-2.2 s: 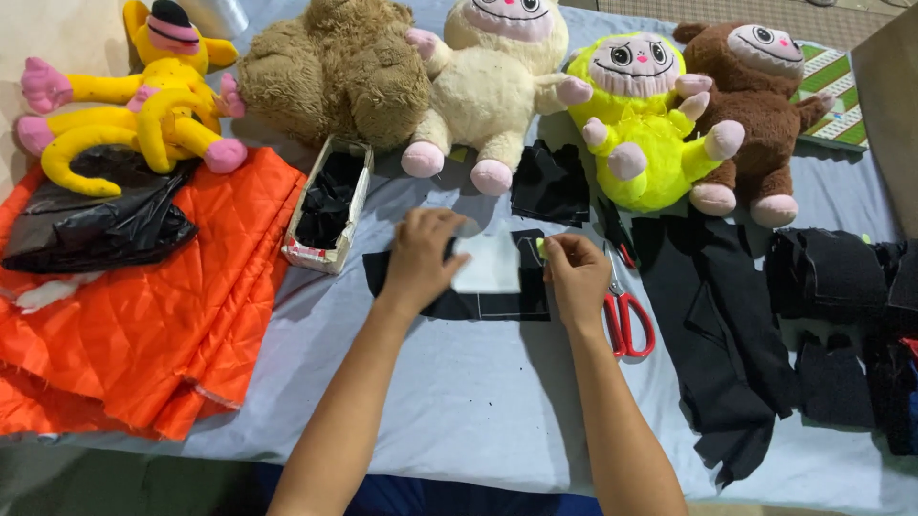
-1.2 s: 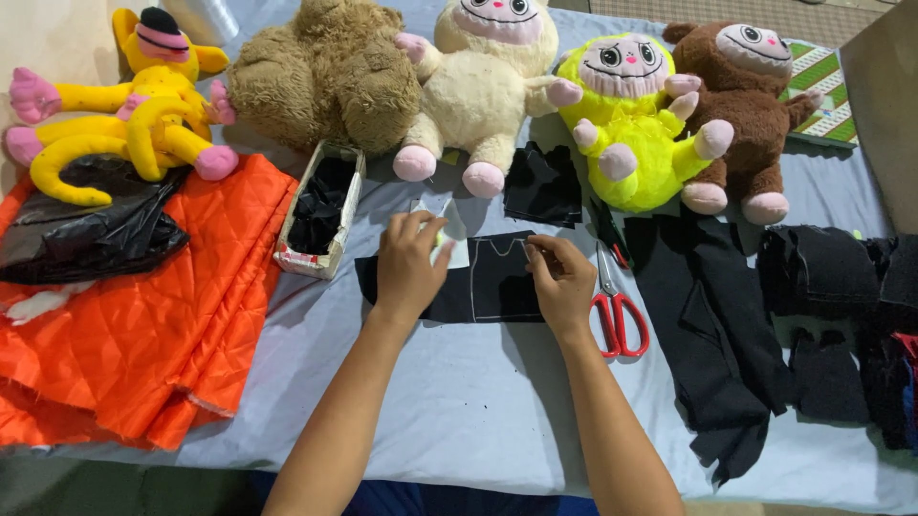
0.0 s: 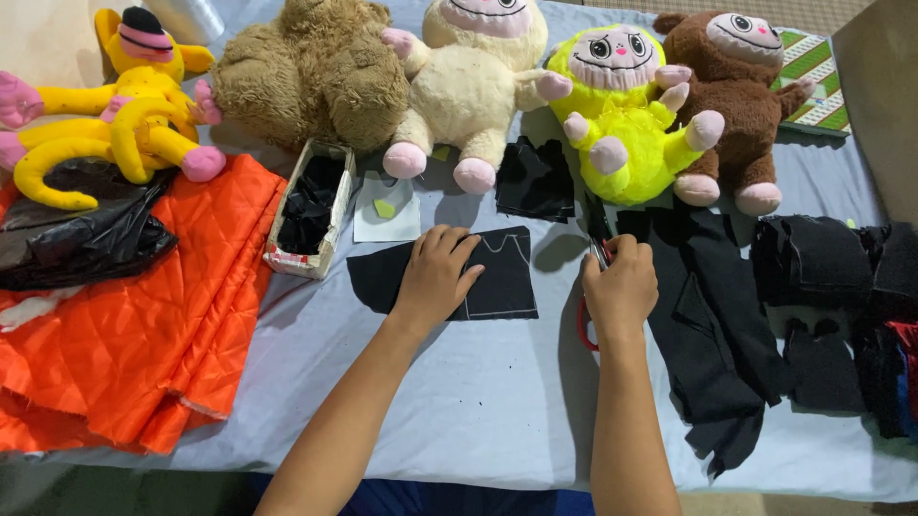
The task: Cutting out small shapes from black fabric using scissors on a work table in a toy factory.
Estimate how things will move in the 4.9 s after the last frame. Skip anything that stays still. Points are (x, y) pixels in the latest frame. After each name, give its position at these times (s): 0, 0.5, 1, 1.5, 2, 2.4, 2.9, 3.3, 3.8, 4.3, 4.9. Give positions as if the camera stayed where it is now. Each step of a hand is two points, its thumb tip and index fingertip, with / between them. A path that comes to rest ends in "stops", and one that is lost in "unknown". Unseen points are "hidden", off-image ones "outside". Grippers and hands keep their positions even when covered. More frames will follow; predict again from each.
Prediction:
chalk-marked black fabric piece: (472, 282) (472, 282) (467, 290) (486, 302) (490, 286) (485, 272) (474, 255) (453, 249) stops
red-handled scissors: (591, 291) (557, 298) (560, 301) (568, 306) (575, 305) (571, 304) (541, 294) (516, 291) (511, 296) stops
left hand: (481, 267)/(478, 241) (480, 265)/(476, 256) (474, 255)/(469, 239) (473, 251)/(500, 254) (483, 251)/(501, 244) (491, 248)/(484, 214) (477, 236)/(472, 203) (467, 238)/(448, 196) (475, 250)/(452, 190) stops
right hand: (594, 260)/(609, 251) (545, 263)/(549, 257) (542, 252)/(543, 249) (536, 258)/(540, 253) (568, 300)/(575, 292) (575, 318)/(570, 279) (538, 307)/(534, 252) (511, 295)/(493, 252) (511, 304)/(479, 274) (503, 301)/(483, 274) (499, 301)/(482, 278)

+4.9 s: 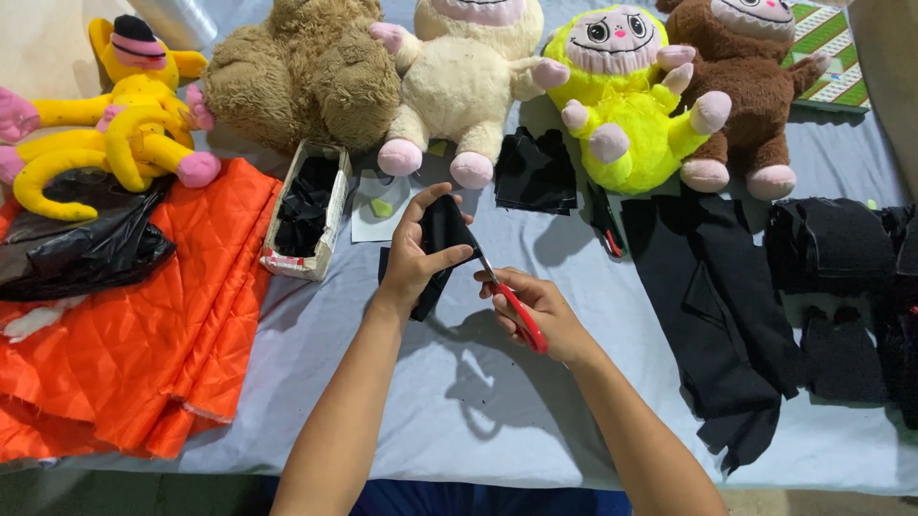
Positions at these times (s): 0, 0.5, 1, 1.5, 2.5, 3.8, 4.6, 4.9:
chalk-marked black fabric piece: (442, 242) (441, 241) (440, 241) (439, 240) (460, 294) (462, 295) (471, 294) (467, 284)
red-handled scissors: (505, 294) (503, 294) (501, 294) (502, 293) (540, 263) (536, 261) (542, 277) (547, 275)
left hand: (472, 252)/(447, 188) (471, 250)/(443, 186) (471, 250)/(442, 185) (471, 250)/(440, 185) (459, 251)/(469, 245) (453, 233)/(453, 225) (480, 240)/(483, 269) (493, 268)/(484, 254)
right hand: (496, 298)/(478, 275) (494, 302)/(479, 273) (491, 302)/(477, 271) (490, 301)/(476, 271) (522, 255)/(533, 232) (522, 256)/(533, 235) (509, 282)/(527, 270) (514, 273)/(531, 258)

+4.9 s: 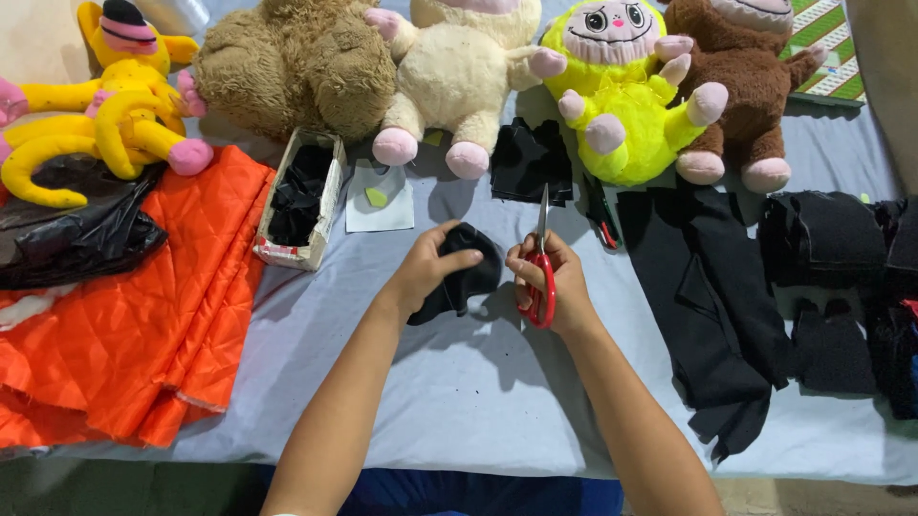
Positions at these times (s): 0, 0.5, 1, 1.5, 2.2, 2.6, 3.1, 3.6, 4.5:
chalk-marked black fabric piece: (460, 274) (463, 272) (469, 290) (479, 286) (458, 254) (451, 251) (448, 249) (448, 235) (446, 235)
red-handled scissors: (541, 265) (519, 259) (540, 256) (543, 253) (518, 244) (512, 258) (505, 270) (502, 276) (502, 279)
left hand: (487, 258)/(478, 244) (467, 236)/(462, 227) (484, 255)/(507, 248) (486, 259)/(511, 267) (476, 231)/(480, 209) (468, 218)/(465, 191) (469, 231)/(465, 181) (474, 238)/(470, 180) (471, 242)/(467, 181)
right hand: (508, 263)/(526, 249) (491, 278)/(499, 244) (508, 253)/(523, 243) (512, 250)/(527, 238) (502, 258)/(509, 210) (501, 267)/(502, 223) (498, 279)/(477, 244) (492, 283)/(474, 261) (489, 284)/(475, 265)

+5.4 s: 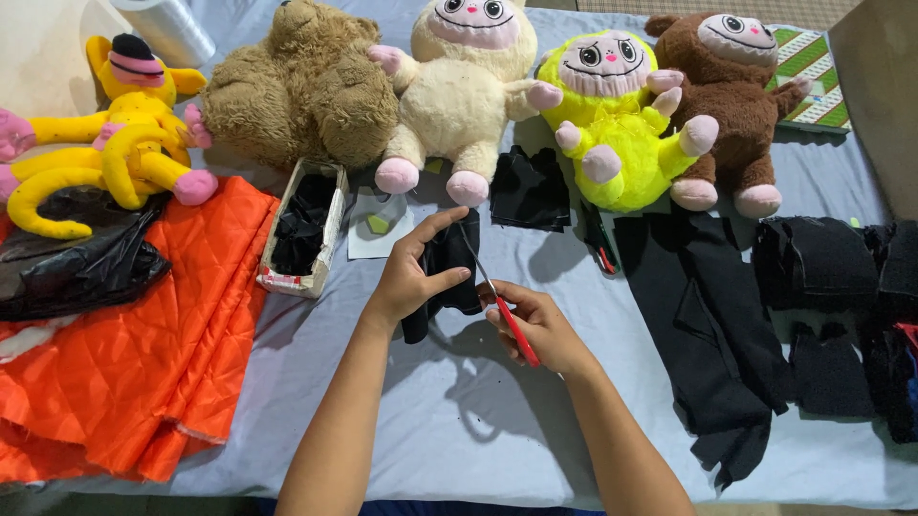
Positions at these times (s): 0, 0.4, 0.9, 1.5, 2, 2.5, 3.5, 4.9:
chalk-marked black fabric piece: (448, 265) (449, 263) (455, 269) (466, 274) (465, 272) (464, 272) (498, 302) (508, 274)
red-handled scissors: (503, 307) (503, 305) (509, 304) (511, 303) (511, 301) (510, 301) (566, 281) (582, 277)
left hand: (471, 273)/(465, 210) (473, 272)/(464, 208) (481, 280)/(476, 213) (496, 286)/(490, 218) (494, 285)/(486, 217) (489, 286)/(483, 218) (516, 322)/(515, 239) (494, 279)/(502, 250)
right hand: (493, 318)/(479, 292) (490, 317)/(478, 289) (497, 305)/(480, 299) (493, 301)/(474, 286) (493, 302)/(479, 284) (496, 304)/(479, 284) (533, 278)/(543, 266) (561, 257)/(568, 251)

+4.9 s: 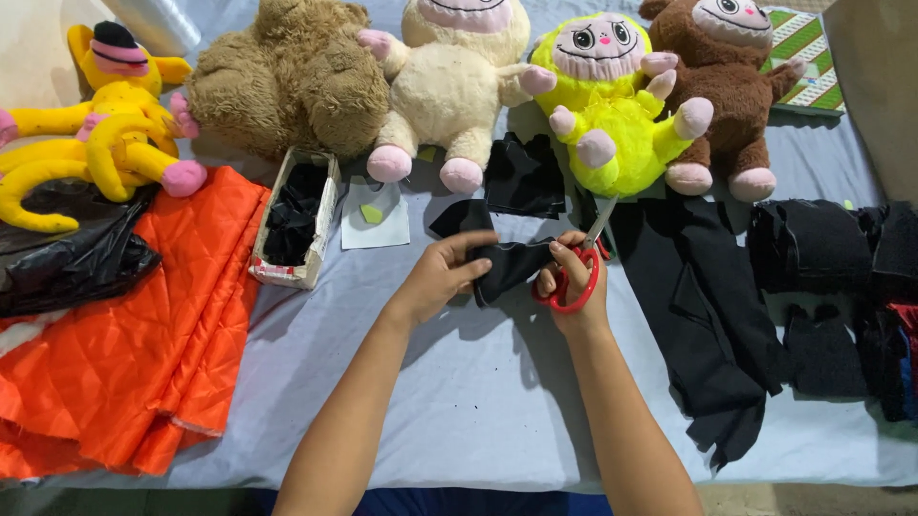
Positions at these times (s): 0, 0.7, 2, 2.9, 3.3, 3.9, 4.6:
chalk-marked black fabric piece: (502, 262) (481, 251) (485, 236) (484, 221) (490, 222) stops
red-handled scissors: (577, 264) (545, 246) (539, 251) (516, 296) (510, 292) stops
left hand: (489, 267)/(496, 238) (463, 255)/(469, 232) (460, 237)/(467, 216) (469, 235)/(469, 189) (477, 246)/(474, 188) (481, 245)/(478, 191) (483, 253)/(477, 190)
right hand: (555, 244)/(562, 238) (516, 257)/(540, 230) (532, 267)/(533, 233) (521, 312)/(490, 284) (505, 312)/(489, 272) (498, 310)/(487, 268) (508, 299)/(490, 269)

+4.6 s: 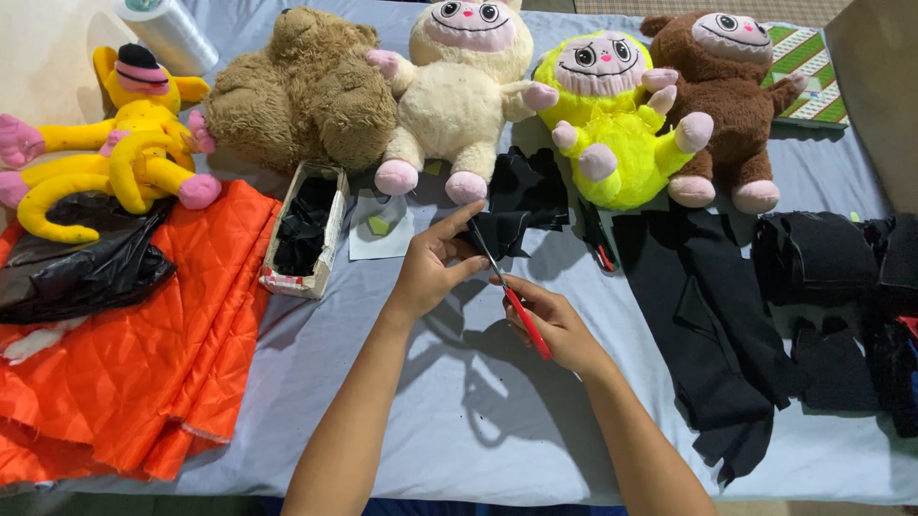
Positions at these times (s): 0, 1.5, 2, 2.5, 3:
chalk-marked black fabric piece: (495, 234) (492, 232) (493, 232) (465, 212) (502, 236)
red-handled scissors: (512, 297) (510, 297) (510, 296) (534, 278) (563, 242)
left hand: (487, 263)/(481, 202) (486, 260)/(475, 197) (486, 259)/(477, 197) (467, 247)/(442, 178) (488, 272)/(475, 194)
right hand: (511, 309)/(494, 279) (509, 313)/(496, 278) (508, 313)/(496, 279) (536, 268)/(513, 262) (536, 235)/(544, 235)

